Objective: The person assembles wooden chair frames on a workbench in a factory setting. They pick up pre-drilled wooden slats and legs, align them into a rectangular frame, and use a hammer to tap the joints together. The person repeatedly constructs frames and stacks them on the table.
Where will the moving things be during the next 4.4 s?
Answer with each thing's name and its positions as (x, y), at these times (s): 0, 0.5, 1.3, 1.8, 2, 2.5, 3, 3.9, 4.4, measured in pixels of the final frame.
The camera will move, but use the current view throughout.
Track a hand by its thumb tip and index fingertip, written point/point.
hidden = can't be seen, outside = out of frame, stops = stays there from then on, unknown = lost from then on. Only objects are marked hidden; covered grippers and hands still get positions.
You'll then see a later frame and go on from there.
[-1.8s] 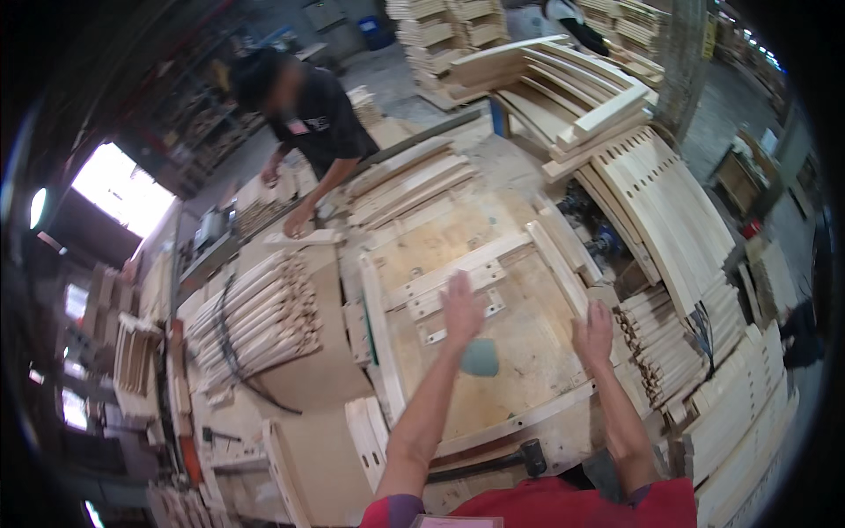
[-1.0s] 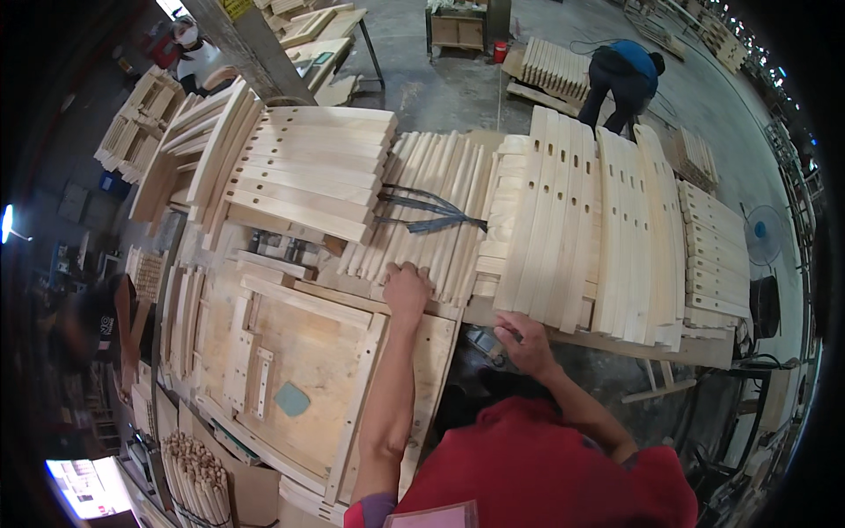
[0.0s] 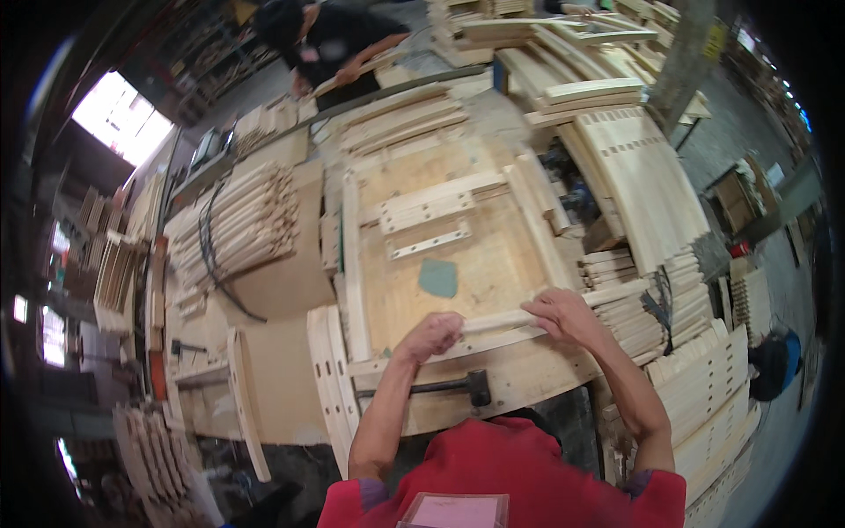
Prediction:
round wooden spindle: (528, 314) (445, 230) (440, 241) (441, 243) (449, 242) (443, 235) (439, 243) (436, 240) (433, 238)
left hand: (458, 316)/(460, 330) (363, 315)/(343, 305) (371, 321)/(349, 312) (364, 324)/(344, 314) (365, 318)/(345, 307) (453, 259)/(444, 240) (497, 233)/(491, 223) (494, 234)/(490, 221) (437, 195)/(427, 191)
right hand: (535, 323)/(527, 307) (417, 246)/(411, 240) (390, 264)/(389, 252) (386, 265)/(384, 258) (385, 262)/(385, 254) (535, 271)/(556, 260) (527, 276)/(546, 264) (524, 276)/(543, 262) (516, 281)/(538, 264)

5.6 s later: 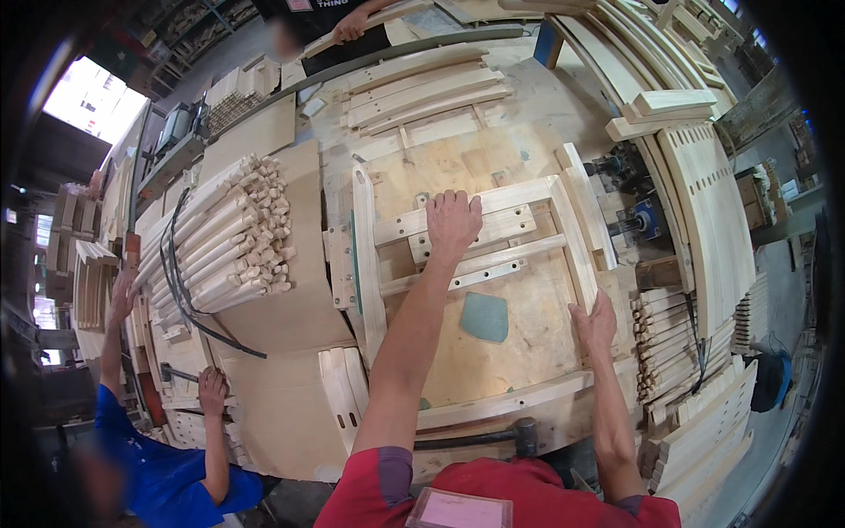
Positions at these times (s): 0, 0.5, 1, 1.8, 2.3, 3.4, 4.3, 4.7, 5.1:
wooden chair side frame: (486, 202) (468, 212) (472, 203) (458, 219) (459, 202) (466, 202) (459, 207) stops
black mallet: (488, 438) (488, 438) (481, 437) (316, 256) (345, 251) (485, 448) stops
green square pad: (485, 317) (485, 317) (485, 317) (485, 317) (485, 317) (505, 330) hidden hidden hidden
left hand: (477, 199)/(463, 201) (494, 301)/(494, 283) (464, 449)/(463, 433) (344, 261)/(338, 270) (353, 268)/(346, 279) (506, 325)/(482, 297) (351, 208)/(342, 203) (351, 203)/(338, 205) (350, 201)/(339, 203)
right hand: (574, 306)/(591, 290) (569, 316)/(590, 296) (561, 299)/(583, 284) (559, 314)/(581, 293) (566, 303)/(587, 286) (570, 303)/(588, 290) (571, 307)/(591, 287) stops

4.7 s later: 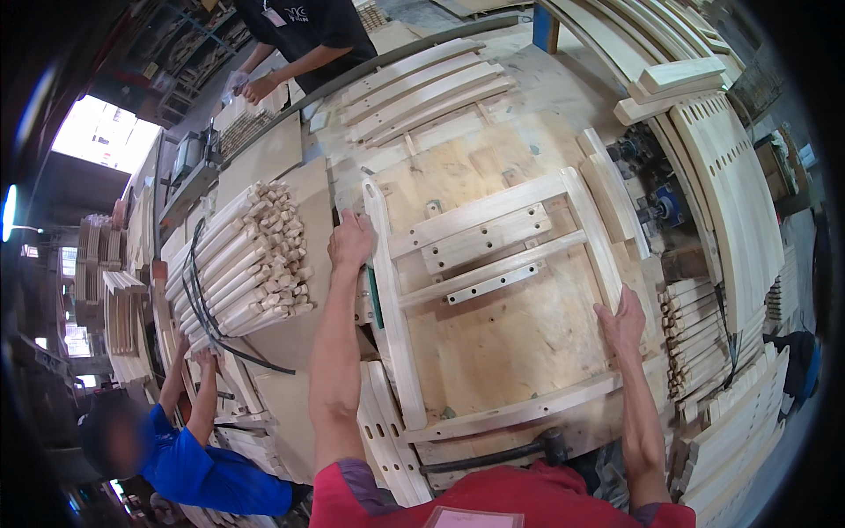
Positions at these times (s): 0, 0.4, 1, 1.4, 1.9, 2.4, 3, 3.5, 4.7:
left hand: (364, 216)/(352, 219) (363, 215)/(353, 218) (365, 219)/(352, 222) (372, 227)/(365, 229) stops

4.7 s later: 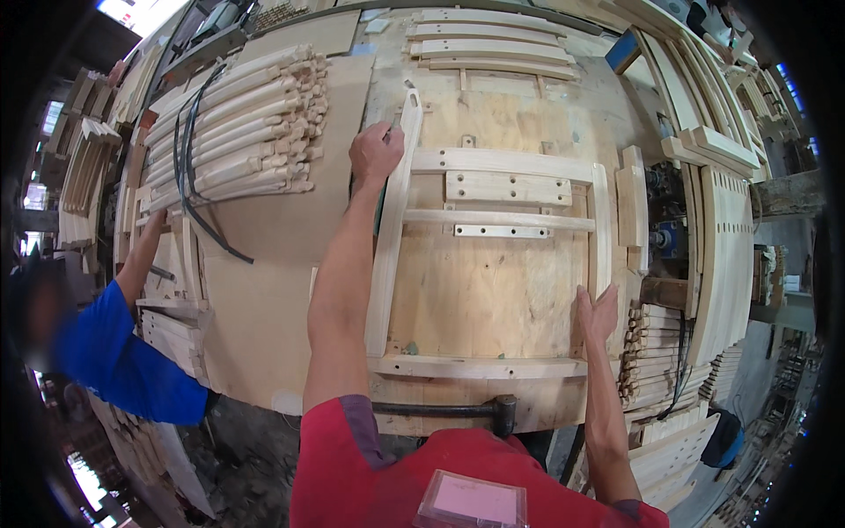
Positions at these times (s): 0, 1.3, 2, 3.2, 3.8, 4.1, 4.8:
wooden chair side frame: (504, 161) (505, 159) (503, 162) (494, 165) (483, 160) (497, 164) (506, 161)
black mallet: (462, 411) (321, 364) (311, 297) (351, 92) (333, 102) (356, 105) (482, 415)
left hand: (395, 125)/(389, 133) (320, 362)/(331, 375) (310, 295)/(315, 309) (344, 100)/(341, 74) (327, 91)/(322, 68) (351, 110)/(347, 94) (481, 424)/(493, 402)

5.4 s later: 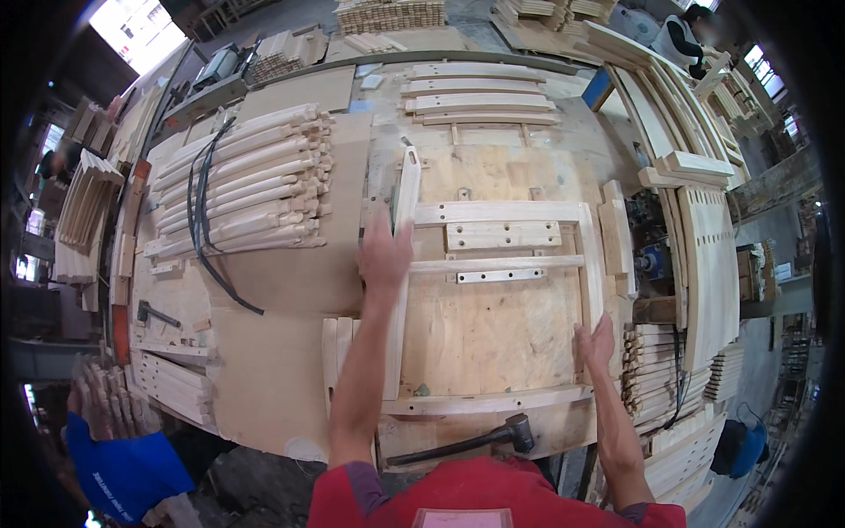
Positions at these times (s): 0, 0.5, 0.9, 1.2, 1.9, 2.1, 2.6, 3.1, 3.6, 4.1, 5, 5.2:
wooden chair side frame: (500, 211) (509, 211) (608, 205) (622, 359) (538, 482) (534, 447) hidden (759, 121) (698, 109) (805, 202) stops
round wooden spindle: (498, 263) (500, 264) (542, 267) (544, 338) (649, 290) (684, 270) (763, 211) (697, 102) (658, 109) (733, 137) hidden hidden
long curved wooden leg with slots: (358, 414) (358, 414) (358, 414) (358, 414) (358, 414) hidden hidden hidden (352, 413) (350, 394) (360, 331) (405, 322)
short wooden leg with slots: hidden hidden hidden hidden hidden hidden hidden hidden hidden (703, 287) (674, 258) (687, 261)
left hand: (407, 230)/(391, 228) (426, 303)/(404, 298) (398, 309)/(374, 297) (398, 340)/(377, 331) (392, 385)/(383, 377) (369, 377)/(373, 361) (541, 298)/(469, 192) (428, 400)/(410, 380) (367, 449)/(349, 444) (306, 454)/(321, 437) (394, 435)/(374, 419) (428, 398)/(409, 380)
right hand: (576, 324)/(598, 309) (582, 317)/(596, 306) (624, 315)/(637, 306) (635, 324)/(650, 310) (626, 376)/(636, 368) (607, 369)/(618, 357) (726, 310)/(715, 305) (713, 118)/(698, 130) (726, 130)/(717, 129) (736, 255)/(744, 241) (672, 304)/(683, 293) (687, 308)/(699, 298)

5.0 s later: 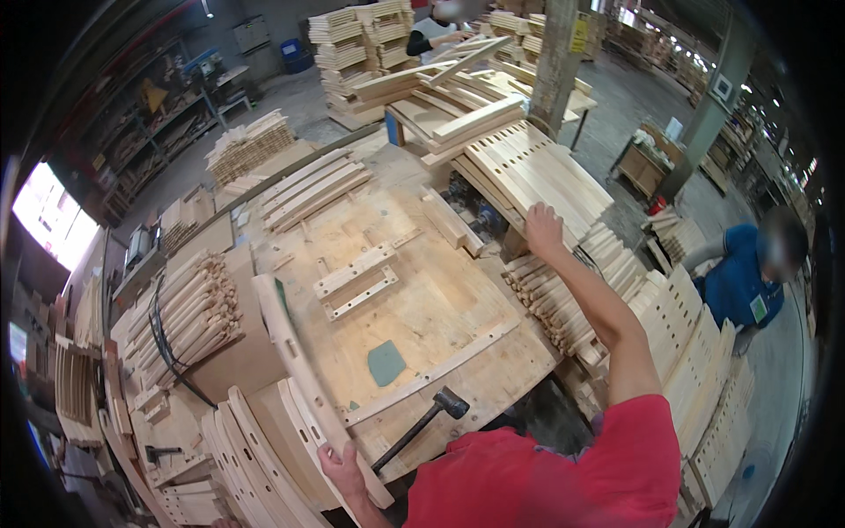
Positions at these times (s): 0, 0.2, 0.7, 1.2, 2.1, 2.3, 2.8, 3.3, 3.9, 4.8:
long curved wooden leg with slots: (306, 383) (333, 365) (304, 328) (303, 325) (305, 320) (303, 311) (304, 321) (302, 315) (303, 314) (308, 299)
short wooden leg with slots: (512, 195) (527, 189) (469, 246) (467, 264) (472, 256) stops
flat wooden slat with two holes: hidden hidden hidden (327, 193) (327, 193) (327, 193) (321, 193) (361, 226) (359, 244) (378, 245)
left hand: (352, 443)/(335, 439) (361, 402)/(346, 398) (321, 346)/(299, 341) (326, 360)/(305, 345) (329, 364)/(309, 349) (331, 367)/(313, 353) (334, 379)/(316, 366) (331, 369)/(311, 354) (332, 368)/(312, 352) (322, 348)/(304, 335)
right hand: (533, 228)/(537, 213) (552, 221)/(556, 205) (485, 286)/(494, 264) (480, 289)/(495, 278) (413, 252)/(414, 226) (368, 205)/(358, 185) (338, 188)/(331, 181) (380, 224)/(369, 215) (377, 247)/(367, 236) (368, 250)/(366, 242)

